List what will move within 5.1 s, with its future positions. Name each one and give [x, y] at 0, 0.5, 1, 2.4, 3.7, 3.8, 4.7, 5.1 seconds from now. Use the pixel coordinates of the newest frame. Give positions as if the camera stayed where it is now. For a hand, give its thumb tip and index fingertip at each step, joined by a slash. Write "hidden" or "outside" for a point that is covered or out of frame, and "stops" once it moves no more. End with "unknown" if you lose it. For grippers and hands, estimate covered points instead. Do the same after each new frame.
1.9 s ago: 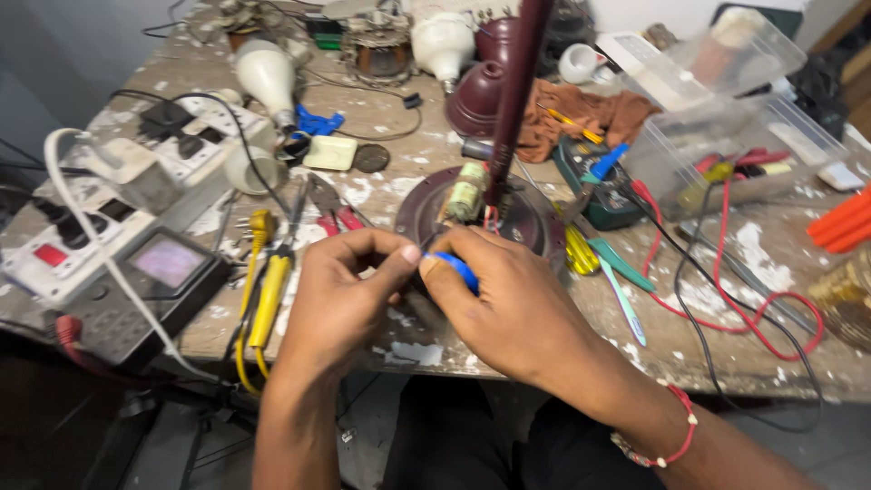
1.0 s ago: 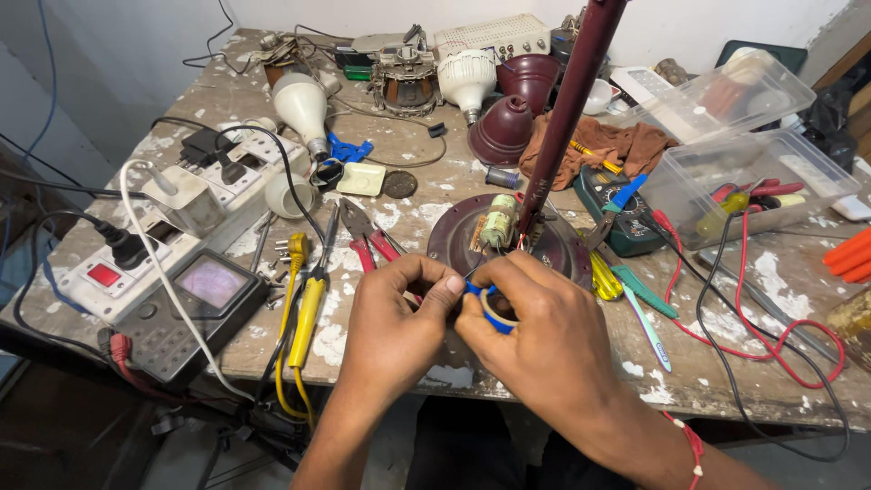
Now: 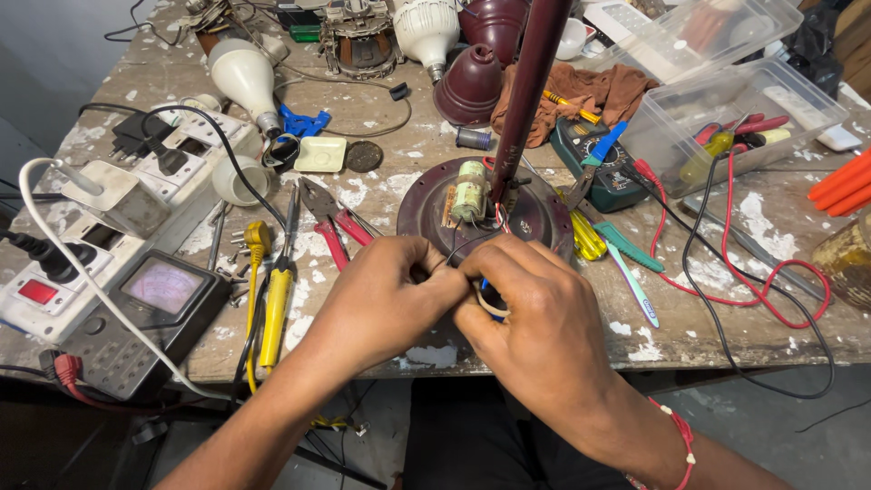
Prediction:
blue electrical tape roll: [491, 297] [481, 295] [494, 289] [481, 291] [493, 277] [500, 276] [521, 264] [506, 222]
maroon lamp base with pole: [486, 220] [486, 220] [486, 220] [486, 220] [486, 220] [482, 227] [472, 234] [474, 234]
thin black wire with blue-taped tip: [453, 250] [444, 250] [449, 239] [452, 239] [441, 237] [441, 244] [462, 245] [447, 222]
left hand: [454, 280]/[433, 296] [435, 256]/[442, 282] [439, 268]/[448, 268] [446, 260]/[446, 276] [432, 256]/[441, 264] [436, 261]/[445, 266] [449, 256]/[454, 231] [438, 229]/[436, 213]
right hand: [465, 298]/[473, 274] [453, 277]/[456, 263] [459, 286]/[467, 267] [463, 286]/[470, 264] [458, 275]/[458, 238] [461, 274]/[461, 235] [504, 189]/[476, 214] [472, 247]/[475, 203]

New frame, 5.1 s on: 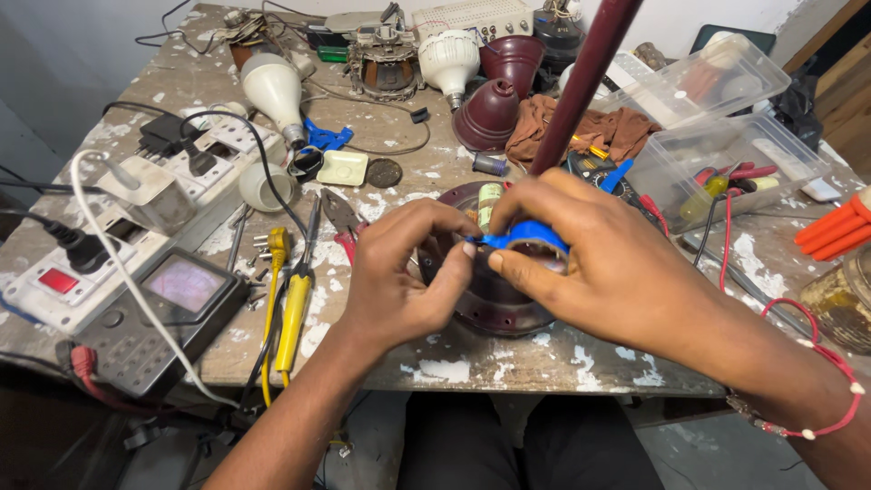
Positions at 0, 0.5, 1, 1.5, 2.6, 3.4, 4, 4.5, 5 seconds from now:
blue electrical tape roll: [533, 245] [534, 228] [514, 233] [509, 233] [523, 226] [525, 247] [543, 257] [601, 237] [611, 266]
thin black wire with blue-taped tip: [476, 241] [475, 220] [463, 219] hidden [464, 232] [451, 222] [462, 228] [460, 224] [448, 235]
left hand: [465, 247]/[466, 233] [472, 233]/[470, 229] [464, 230]/[450, 216] [461, 227]/[452, 207] [437, 203]/[451, 212] [431, 216]/[430, 194] [449, 227]/[444, 209] [458, 225]/[448, 215] [441, 240]/[433, 228]
right hand: [500, 266]/[505, 225] [494, 233]/[501, 221] [477, 236]/[481, 213] [474, 237]/[482, 217] [494, 197]/[498, 185] [513, 242]/[499, 192] [522, 246]/[495, 196] [570, 256]/[573, 198] [594, 284]/[617, 224]

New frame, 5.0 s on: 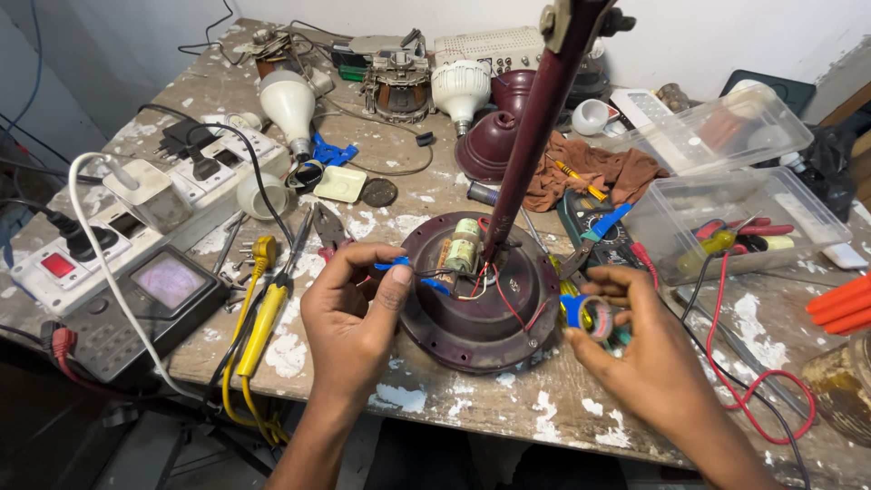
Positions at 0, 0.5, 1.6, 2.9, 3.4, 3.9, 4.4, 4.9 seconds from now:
blue electrical tape roll: [588, 316] [592, 339] [580, 338] stops
thin black wire with blue-taped tip: [412, 268] [408, 281] [408, 291] [423, 289] [402, 297] stops
left hand: [404, 273]/[398, 259] [387, 289]/[386, 271] [392, 296]/[370, 272] [397, 309]/[391, 295] [383, 314]/[377, 299] [379, 311]/[367, 294] [386, 313]/[377, 297] [384, 314]/[375, 297]
right hand: [569, 333]/[601, 272] [577, 365]/[595, 291] [408, 314]/[405, 286] [426, 290]/[424, 284] [406, 306]/[409, 280] [406, 314]/[414, 284] [407, 307]/[417, 288] [408, 308]/[410, 285]

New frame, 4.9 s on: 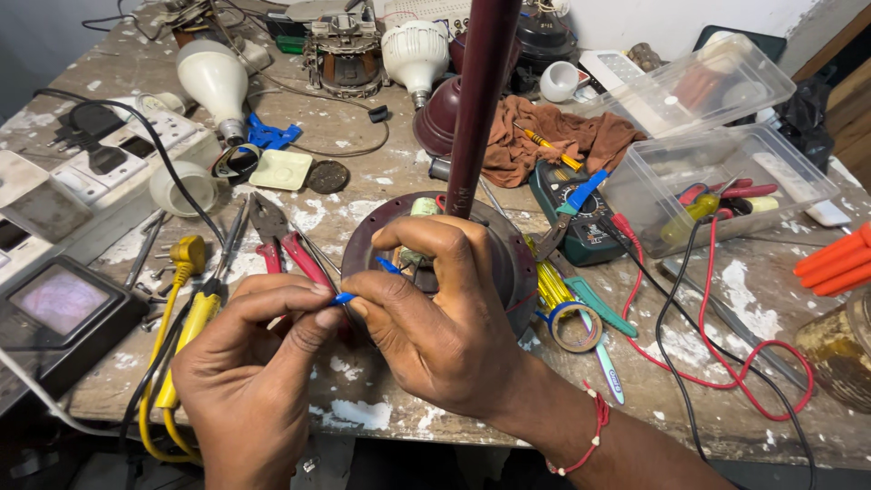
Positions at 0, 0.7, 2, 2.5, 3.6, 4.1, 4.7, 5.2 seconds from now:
thin black wire with blue-taped tip: [350, 297] [359, 294] [380, 288] stops
thin red wire: hidden hidden [473, 292] hidden [522, 312] [522, 312] [496, 252] [522, 259]
thin white wire: hidden hidden [435, 297] [423, 301] [468, 281] [452, 290] [455, 292] [471, 270]
left hand: [332, 317]/[318, 298] [345, 309]/[333, 297] [407, 312]/[358, 268] [414, 309]/[401, 287] [464, 337]/[457, 320] [435, 309]/[424, 307] [443, 316]/[434, 309] [472, 316]/[478, 294]
right hand: [357, 308]/[355, 280] [362, 300]/[364, 279] [486, 317]/[478, 271] [447, 304]/[445, 286] [479, 308]/[479, 294] [509, 284]/[493, 267] [502, 273]/[490, 236] [527, 259]/[510, 230]

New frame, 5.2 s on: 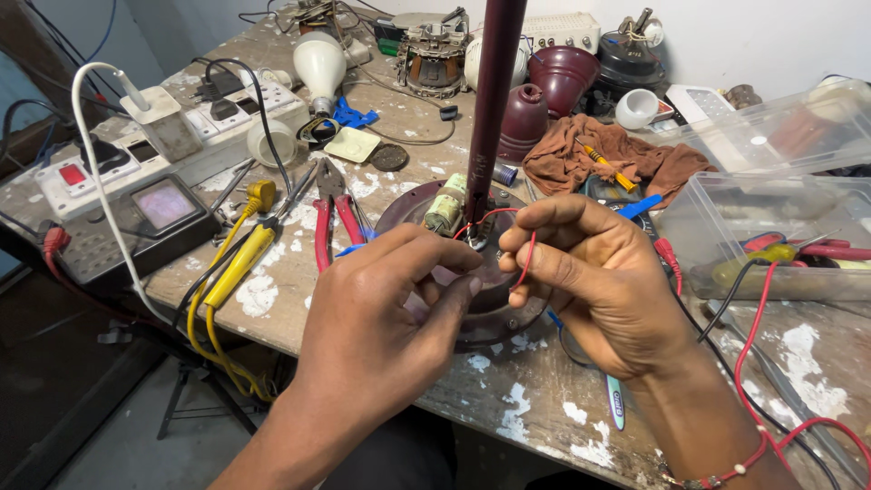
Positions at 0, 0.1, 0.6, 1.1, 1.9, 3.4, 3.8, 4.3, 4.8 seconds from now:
thin red wire: [528, 245] [534, 245] [507, 233] [483, 233] [504, 234] [481, 259] [484, 265] [467, 276] [469, 278]
left hand: [463, 283]/[472, 261] [466, 289]/[473, 264] [485, 278]/[470, 254] [453, 252]/[445, 239] [453, 263]/[449, 231] [447, 297]/[452, 247] [440, 289]/[433, 275] [446, 288]/[429, 276] [451, 296]/[439, 288]
right hand: [536, 248]/[525, 219] [534, 248]/[526, 222] [520, 251]/[527, 243] [492, 270]/[515, 225] [520, 241]/[526, 227] [491, 283]/[509, 264] [504, 272]/[524, 257] [483, 283]/[499, 268] [484, 284]/[500, 270]

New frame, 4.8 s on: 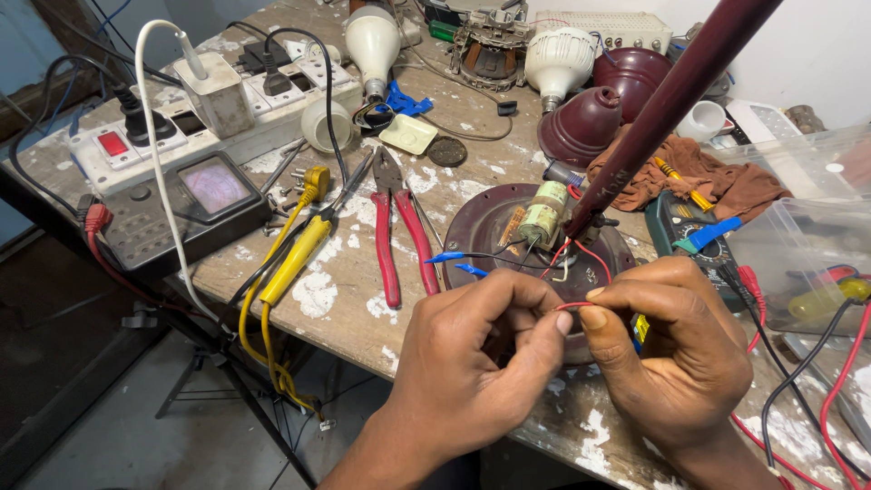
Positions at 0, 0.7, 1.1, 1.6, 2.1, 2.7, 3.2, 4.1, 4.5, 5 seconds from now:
thin red wire: [580, 304] [577, 308] [563, 308] [569, 311] [549, 325] [564, 315] [571, 313] [602, 249] stops
thin white wire: [563, 272] [563, 272] [563, 272] [563, 272] [563, 272] [563, 272] [563, 272] [546, 275] [553, 273] [556, 276]
left hand: [562, 322]/[546, 311] [560, 330]/[539, 322] [537, 332]/[516, 324] [555, 329]/[541, 314] [540, 329]/[521, 325] [544, 319]/[535, 309] [545, 299]/[537, 296] [521, 294]/[511, 272] [530, 301]/[519, 291] [536, 303]/[523, 300]
right hand: [586, 309]/[608, 296] [576, 314]/[598, 295] [570, 312]/[590, 298] [575, 316]/[600, 297] [560, 328]/[578, 317] [578, 317]/[596, 315] [577, 313]/[597, 305] [599, 285]/[592, 280] [540, 305]/[552, 284] [543, 301]/[563, 284]

